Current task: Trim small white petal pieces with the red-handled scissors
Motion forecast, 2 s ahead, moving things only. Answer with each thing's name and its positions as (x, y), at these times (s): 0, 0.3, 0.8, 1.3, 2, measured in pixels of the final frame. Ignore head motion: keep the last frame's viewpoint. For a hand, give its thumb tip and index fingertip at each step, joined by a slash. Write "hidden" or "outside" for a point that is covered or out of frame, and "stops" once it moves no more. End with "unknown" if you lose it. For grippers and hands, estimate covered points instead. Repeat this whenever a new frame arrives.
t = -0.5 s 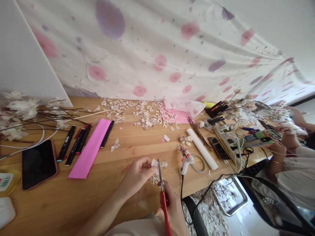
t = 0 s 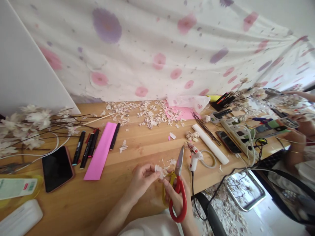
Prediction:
left hand: (162, 172)/(160, 176) (159, 174)/(159, 177) (158, 175)/(162, 173) (159, 174)/(162, 172) (156, 173)/(160, 168)

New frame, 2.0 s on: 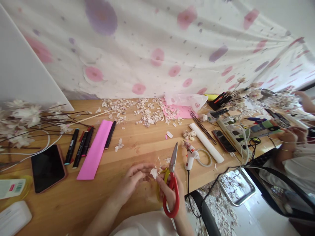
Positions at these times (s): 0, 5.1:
red and yellow handled scissors: (171, 177) (162, 191)
small white petal piece: (154, 173) (151, 168)
left hand: (151, 172)/(156, 167) (154, 165)/(150, 169)
right hand: (156, 174)/(159, 171) (158, 217)/(152, 180)

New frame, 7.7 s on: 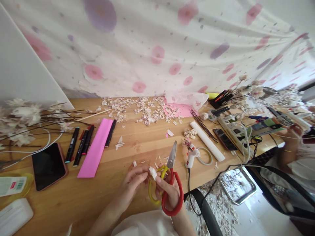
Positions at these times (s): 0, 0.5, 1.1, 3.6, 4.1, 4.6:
red and yellow handled scissors: (169, 176) (163, 182) (159, 190) hidden (174, 177) (169, 178)
small white petal piece: (153, 173) (148, 171) (151, 172) (154, 169) (159, 171) (153, 163)
left hand: (149, 172)/(153, 171) (148, 167)/(146, 175) (150, 169)/(148, 176) (153, 164)/(152, 170) (161, 172)/(160, 172) (157, 164)/(156, 165)
right hand: (157, 176)/(156, 175) (165, 194)/(150, 179) (153, 221)/(152, 174) unknown

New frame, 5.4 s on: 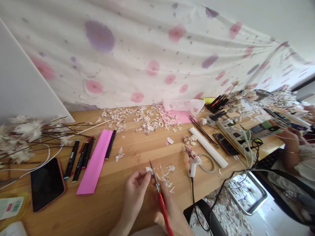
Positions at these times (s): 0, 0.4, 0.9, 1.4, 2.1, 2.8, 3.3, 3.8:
red and yellow handled scissors: (159, 192) (159, 193) (158, 195) (159, 197) (163, 195) (170, 187) (169, 186) (157, 195)
small white petal piece: (150, 170) (148, 170) (148, 171) (148, 173) (148, 176) (152, 186) (149, 184) (150, 174)
left hand: (152, 172)/(151, 175) (150, 172)/(150, 175) (151, 173)/(150, 177) (152, 176)/(149, 180) (150, 177)/(149, 181) (152, 183)/(153, 189) (149, 181)/(148, 189) (151, 174)/(151, 177)
right hand: (157, 219)/(150, 176) (158, 220)/(148, 187) (159, 225)/(150, 179) (157, 225)/(150, 186) (155, 209)/(155, 197) (153, 188)/(160, 178) (165, 191)/(159, 177) (158, 225)/(149, 174)

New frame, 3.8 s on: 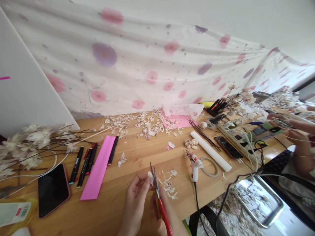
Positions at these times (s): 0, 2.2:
red and yellow handled scissors: (158, 198) (199, 193)
small white petal piece: (151, 178) (118, 179)
left hand: (152, 177)/(152, 180) (116, 183)/(112, 181)
right hand: (159, 227)/(151, 178) (220, 194)/(186, 187)

